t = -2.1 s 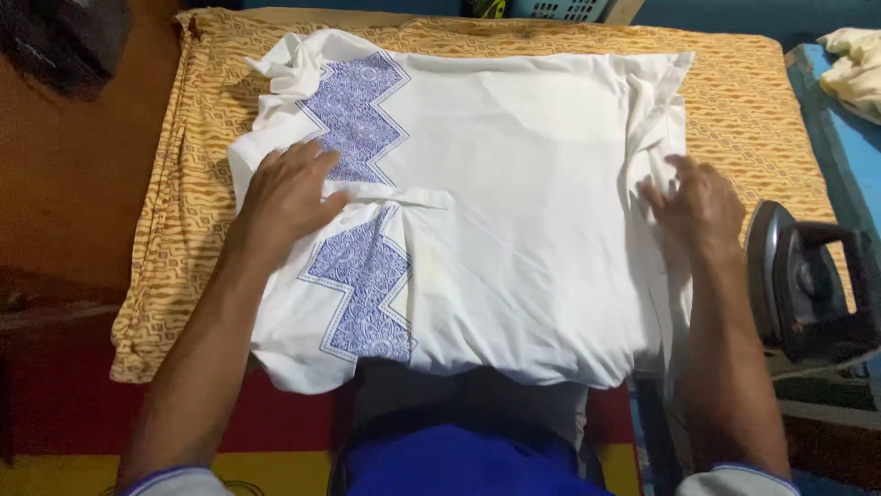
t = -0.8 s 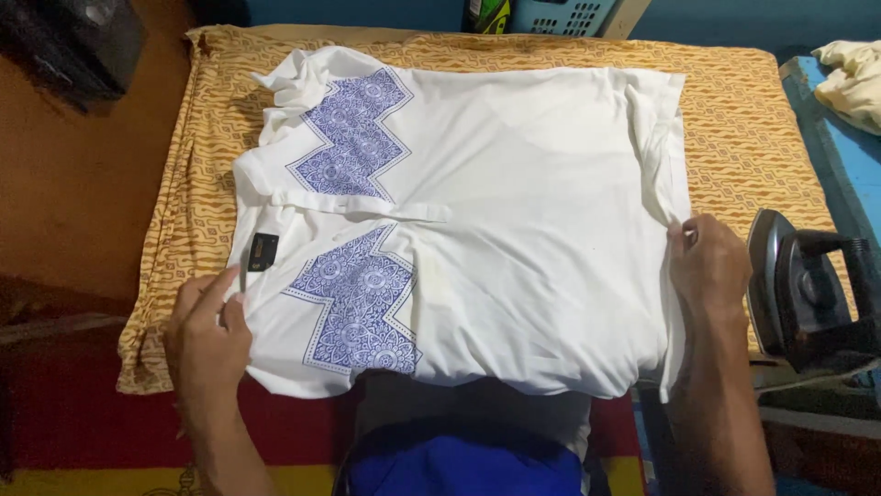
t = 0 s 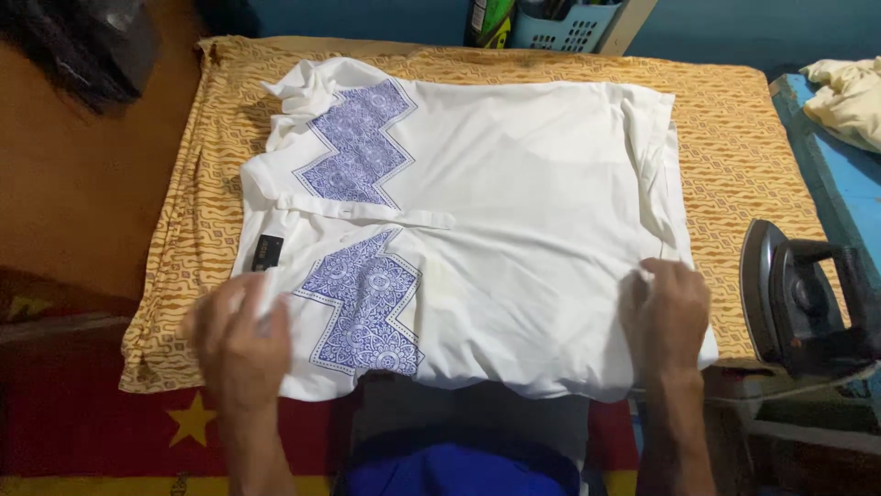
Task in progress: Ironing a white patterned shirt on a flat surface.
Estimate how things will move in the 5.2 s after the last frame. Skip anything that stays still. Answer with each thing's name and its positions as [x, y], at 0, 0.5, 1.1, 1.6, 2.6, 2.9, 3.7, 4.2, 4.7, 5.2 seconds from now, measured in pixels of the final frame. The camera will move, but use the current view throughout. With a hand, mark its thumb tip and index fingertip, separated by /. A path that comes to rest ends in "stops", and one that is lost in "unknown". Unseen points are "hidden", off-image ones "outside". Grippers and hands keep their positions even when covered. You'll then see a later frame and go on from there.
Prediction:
left hand: [282, 299]/[263, 280] [406, 326]/[399, 300] [402, 326]/[392, 299] [408, 322]/[397, 297] [401, 336]/[398, 308] [421, 331]/[417, 301] [430, 324]/[426, 297] [431, 325]/[427, 297] [434, 332]/[429, 301] [438, 334]/[431, 303]
right hand: [637, 270]/[646, 272] [580, 279]/[589, 258] [568, 288]/[578, 266] [567, 285]/[578, 262] [573, 281]/[579, 267] [535, 294]/[542, 269] [506, 314]/[509, 282] [557, 302]/[562, 283] [561, 309]/[567, 289] [518, 325]/[521, 302]

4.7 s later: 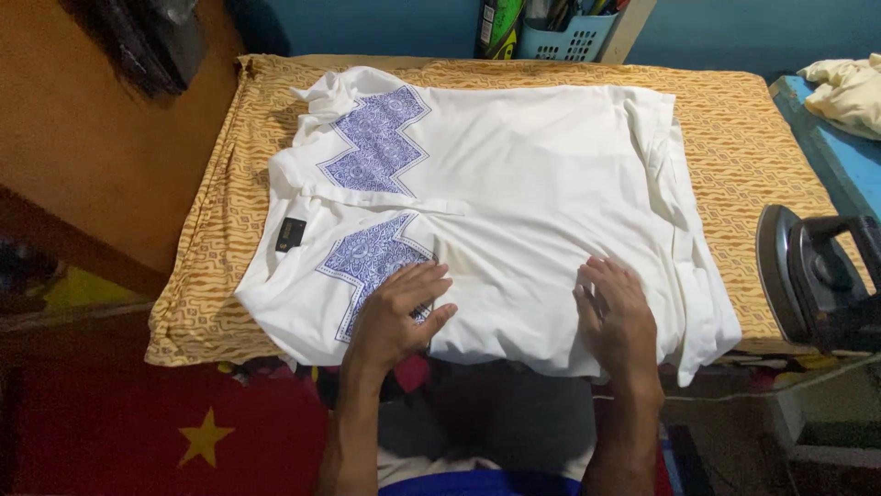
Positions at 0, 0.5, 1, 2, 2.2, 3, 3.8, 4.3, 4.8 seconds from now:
left hand: [453, 310]/[448, 282] [457, 313]/[450, 284] [456, 315]/[449, 285] [455, 302]/[449, 271] [454, 304]/[449, 272] [456, 302]/[449, 271] [455, 307]/[452, 275] [462, 294]/[462, 275] [413, 303]/[412, 290]
right hand: [577, 290]/[583, 271] [536, 303]/[538, 279] [557, 315]/[557, 295] [531, 283]/[529, 256] [560, 279]/[565, 256] [531, 279]/[532, 255] [535, 271]/[545, 246] [542, 274]/[538, 247] [614, 295]/[622, 275]

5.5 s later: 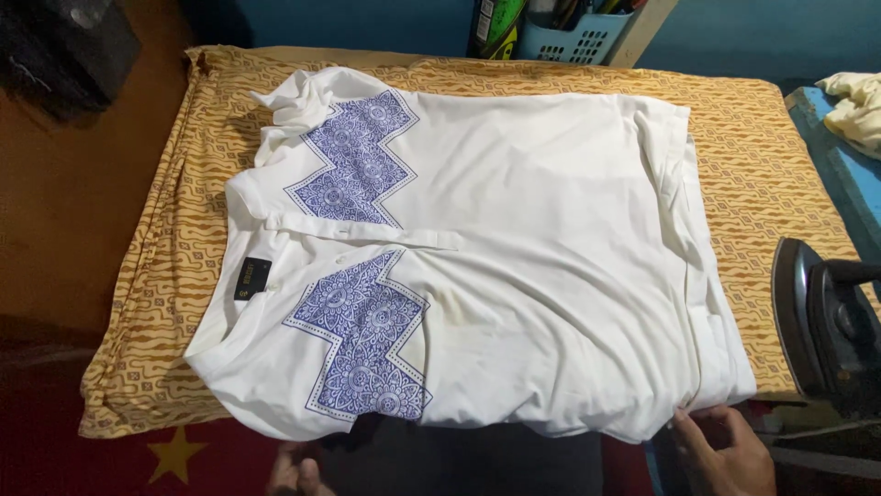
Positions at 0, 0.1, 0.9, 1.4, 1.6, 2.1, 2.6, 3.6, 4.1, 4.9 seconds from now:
left hand: [303, 438]/[302, 414] [317, 446]/[320, 416] [297, 446]/[264, 441] [324, 418]/[305, 411] [293, 456]/[278, 445] [466, 365]/[464, 331] [463, 337]/[460, 303] [465, 359]/[466, 334] [469, 414]/[479, 391] [485, 409]/[488, 372]
right hand: [679, 417]/[694, 423] [677, 417]/[686, 421] [721, 394]/[750, 394] [690, 387]/[707, 382] [711, 383]/[722, 388] [519, 327]/[530, 296] [486, 328]/[495, 294] [513, 351]/[516, 319] [534, 418]/[545, 367] [567, 350]/[570, 335]

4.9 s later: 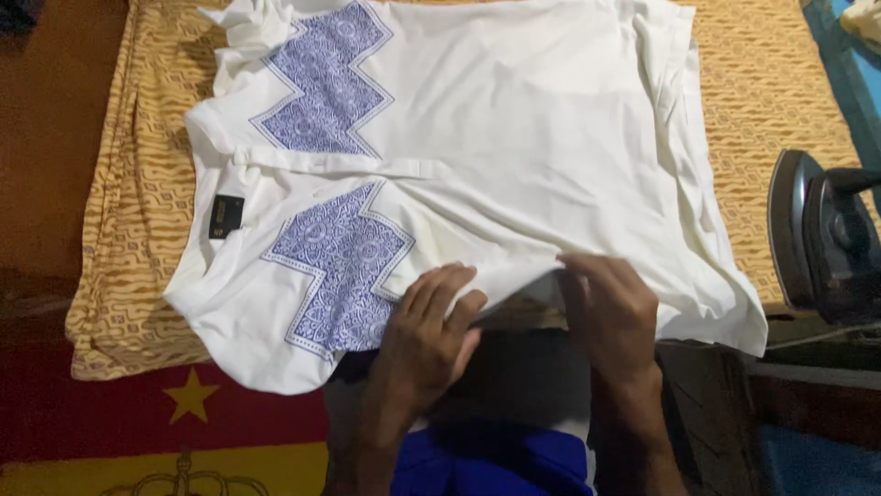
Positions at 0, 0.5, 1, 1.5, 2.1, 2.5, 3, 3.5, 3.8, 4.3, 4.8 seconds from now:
white shirt with blue pattern: [454, 179] [457, 190] [452, 187] [452, 201] [468, 194] [462, 206] [460, 211] [495, 205] [495, 202] [482, 209] [461, 202]
black clothes iron: [829, 234] [829, 234] [829, 234] [829, 234] [829, 234] [829, 234] [829, 234] [829, 234] [841, 247] [841, 256] [694, 211]
left hand: [479, 331]/[481, 295] [440, 275]/[451, 270] [468, 302]/[472, 283] [479, 373]/[483, 345] [565, 363]/[568, 313] [648, 318]/[668, 289] [706, 313]/[741, 284] [714, 297]/[743, 271] [715, 300]/[743, 275] [684, 297]/[702, 268] [526, 272]/[523, 236]
right hand: [560, 272]/[563, 257] [565, 331]/[567, 286] [643, 279]/[653, 265] [677, 324]/[668, 323] [636, 331]/[642, 299] [671, 317]/[684, 289] [752, 306]/[774, 288] outside outside outside [762, 242]/[794, 216]

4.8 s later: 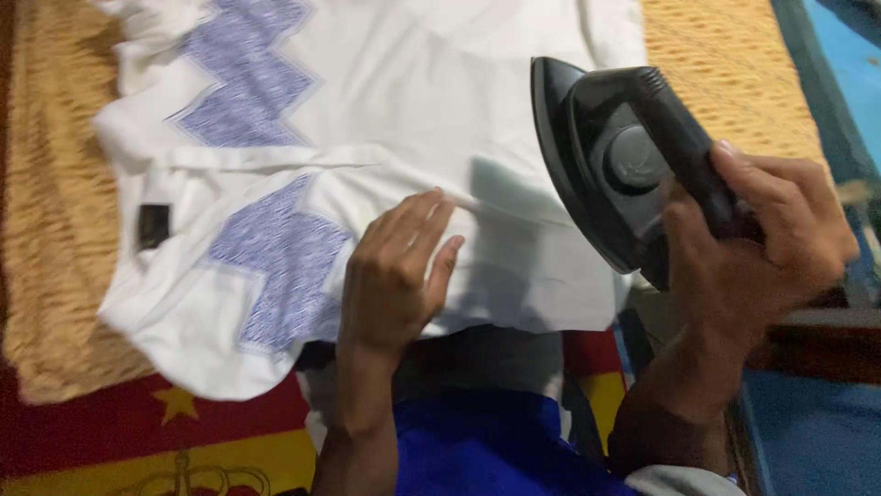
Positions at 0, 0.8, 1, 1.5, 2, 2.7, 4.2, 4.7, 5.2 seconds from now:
black clothes iron: [633, 165] [495, 193] [492, 191] [488, 196] [497, 193] [495, 189] [480, 199] [512, 187] [677, 172]
left hand: [457, 242]/[451, 204] [385, 233]/[376, 205] stops
right hand: [691, 193]/[717, 161] [522, 195]/[540, 162] [521, 189]/[524, 138] [506, 172]/[495, 127] [514, 192]/[593, 130] [516, 199]/[571, 149] [497, 208]/[532, 189] [534, 200]/[568, 188] [690, 204]/[731, 202]

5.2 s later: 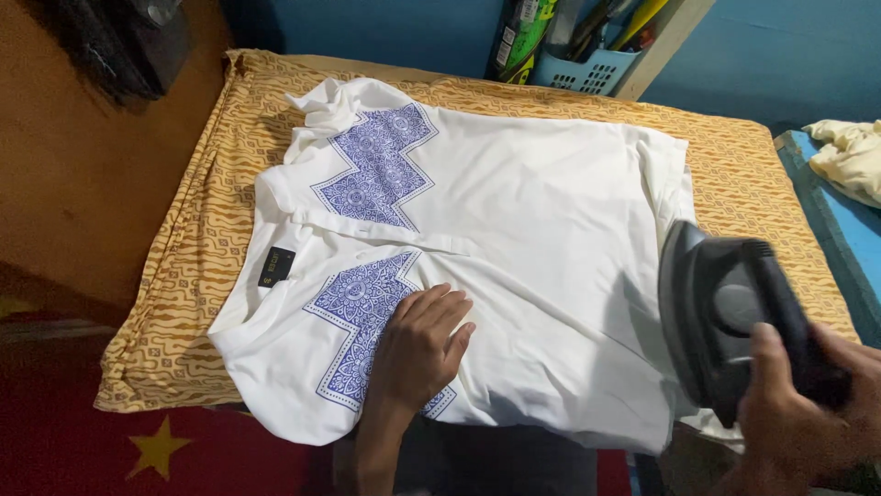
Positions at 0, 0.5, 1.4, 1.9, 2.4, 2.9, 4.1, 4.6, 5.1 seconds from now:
black clothes iron: [736, 317] [562, 290] [633, 309] [539, 309] [592, 303] [600, 316] [575, 301] [574, 307] [583, 314]
left hand: [471, 327]/[468, 303] [454, 318]/[449, 271] [465, 322]/[461, 291] [463, 321]/[459, 292] [466, 321]/[460, 293] [468, 329]/[462, 302] stops
right hand: [756, 348]/[797, 352] [596, 311]/[633, 302] [654, 326]/[686, 333] [562, 316]/[596, 314] [611, 312]/[651, 305] [621, 321]/[649, 307] [597, 325]/[630, 316] [594, 326]/[632, 317] [584, 330]/[637, 316]

